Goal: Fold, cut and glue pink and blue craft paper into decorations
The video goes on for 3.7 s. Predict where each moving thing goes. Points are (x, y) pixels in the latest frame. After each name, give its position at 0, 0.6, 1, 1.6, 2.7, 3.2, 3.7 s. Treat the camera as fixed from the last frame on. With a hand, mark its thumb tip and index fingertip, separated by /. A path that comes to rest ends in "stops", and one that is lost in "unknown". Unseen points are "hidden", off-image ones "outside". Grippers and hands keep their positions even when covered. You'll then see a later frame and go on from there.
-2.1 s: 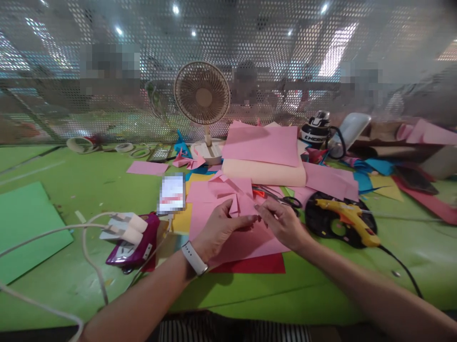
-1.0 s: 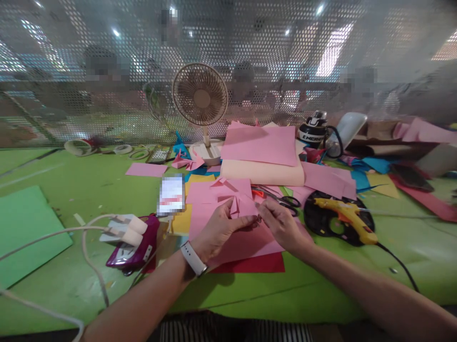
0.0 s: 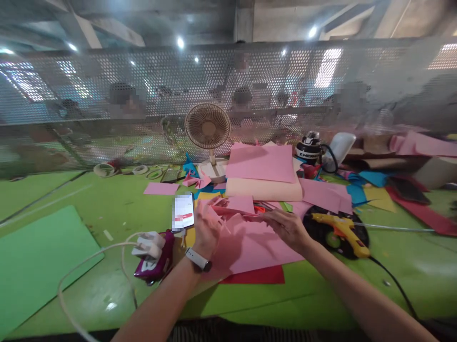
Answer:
folded pink paper piece: (237, 215) (250, 213) (247, 213) (242, 226) (236, 233) stops
left hand: (210, 202)/(226, 201) (243, 223)/(242, 204) (229, 222)/(231, 204) (221, 230)/(223, 216) (236, 166)/(227, 163) (230, 167)/(217, 164) (233, 166)/(232, 171)
right hand: (268, 222)/(260, 216) (270, 216)/(267, 208) (274, 216)/(268, 210) (267, 233)/(258, 227) (291, 162)/(294, 158) (285, 157)/(288, 157) (284, 158)/(285, 159)

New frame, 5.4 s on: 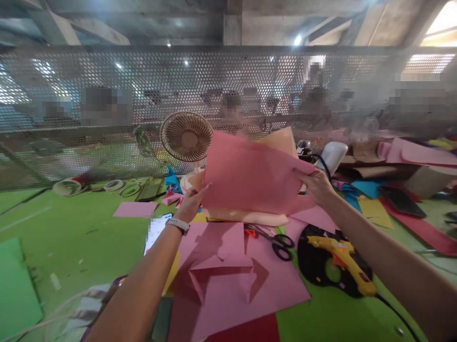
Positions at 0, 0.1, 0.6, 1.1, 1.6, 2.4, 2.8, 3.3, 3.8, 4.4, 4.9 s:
stack of pink and peach sheets: (253, 176) (254, 180) (254, 182) (254, 176) (243, 186) (203, 153) (120, 142) (162, 170) (235, 269) (241, 287) (243, 292)
long pink paper rectangle: (216, 237) (216, 237) (216, 237) (216, 237) (216, 237) (216, 237) (216, 237) hidden hidden (231, 215) (231, 215)
right hand: (294, 172)/(293, 169) (294, 167)/(292, 165) (289, 161)/(286, 160) (297, 155)/(295, 154) (281, 189)/(280, 184) (308, 166)/(280, 178) (235, 274)/(231, 253) unknown

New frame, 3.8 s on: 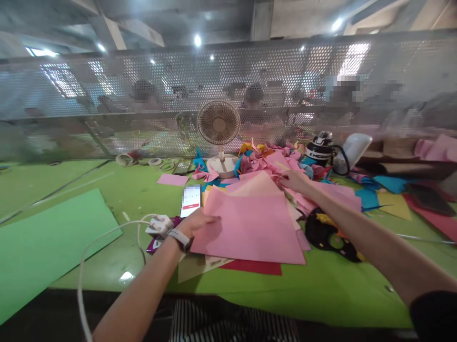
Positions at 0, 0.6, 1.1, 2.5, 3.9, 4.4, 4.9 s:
folded pink paper piece: hidden hidden hidden (251, 218) (237, 229) (242, 207) (243, 217)
stack of pink and peach sheets: (248, 224) (252, 237) stops
left hand: (223, 215)/(220, 213) (222, 225)/(219, 213) (263, 286)/(266, 230) (245, 223)/(245, 207) (231, 206)/(236, 200) (231, 202)/(233, 198) (241, 213)/(242, 217)

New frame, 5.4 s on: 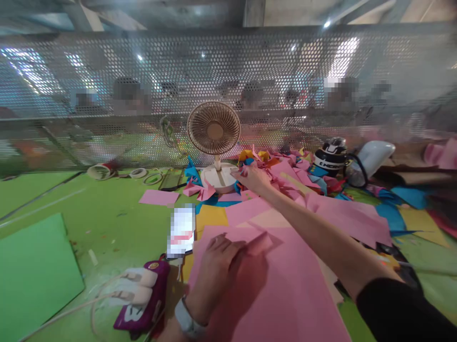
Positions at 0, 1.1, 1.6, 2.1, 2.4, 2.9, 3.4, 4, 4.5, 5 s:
folded pink paper piece: (250, 249) (231, 243) stops
blue paper strip: hidden (268, 287) (261, 285) stops
left hand: (243, 250)/(248, 247) (253, 314)/(256, 317) (252, 312)/(254, 312) (238, 300)/(229, 303) (224, 297)/(214, 302) outside/(280, 304) outside/(276, 300) unknown
right hand: (239, 176)/(245, 180) (323, 275)/(301, 265) (287, 309)/(280, 310) (289, 298)/(295, 304) (290, 296)/(295, 302) (289, 297)/(295, 301) (290, 295)/(295, 300) (309, 291)/(317, 297) outside/(275, 308) outside/(275, 306)

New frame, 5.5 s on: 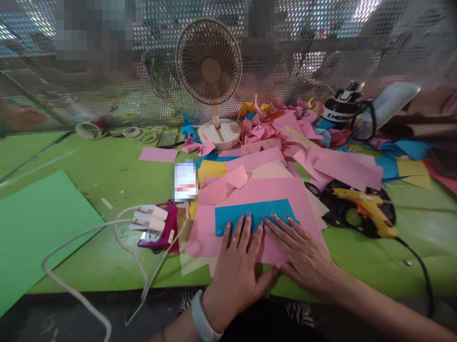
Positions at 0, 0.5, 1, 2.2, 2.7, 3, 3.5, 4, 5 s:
blue paper strip: (255, 217) (256, 211) (258, 206) (263, 209) (263, 204) (264, 204) (257, 209) stops
left hand: (279, 270)/(264, 226) (275, 265)/(259, 220) (255, 264)/(237, 216) (248, 238)/(231, 212) (273, 218)/(259, 224) (276, 220)/(258, 224) (241, 224)/(224, 232) (222, 220)/(212, 238) (256, 241)/(257, 211)
right hand: (273, 266)/(265, 229) (273, 259)/(265, 223) (290, 248)/(287, 212) (292, 222)/(290, 212) (272, 217)/(283, 217) (272, 218)/(281, 216) (283, 220)/(294, 216) (306, 217)/(316, 224) (311, 171)/(306, 173)

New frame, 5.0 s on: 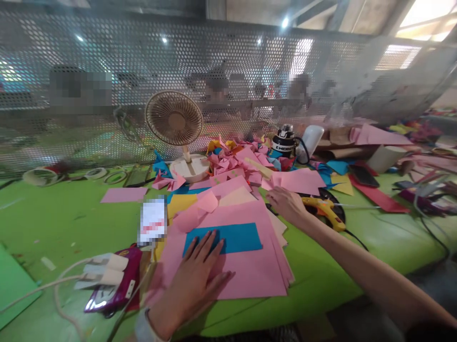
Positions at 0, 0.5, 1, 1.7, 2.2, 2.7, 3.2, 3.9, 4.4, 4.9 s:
long pink paper rectangle: (225, 189) (225, 189) (225, 189) (225, 189) (225, 189) (225, 189) (225, 189) (225, 189) (224, 192) (217, 207)
wide pink paper rectangle: (297, 181) (297, 181) (297, 181) (297, 181) (297, 181) (300, 177) (286, 174) (273, 172) (270, 179) (270, 179)
right hand: (269, 196)/(267, 198) (247, 179)/(247, 175) (242, 192)/(243, 187) (241, 240)/(232, 235) (257, 215)/(253, 204) (279, 184)/(273, 177) (280, 165)/(278, 165) (256, 166)/(252, 163) (215, 205)/(209, 195) (224, 200)/(225, 202)

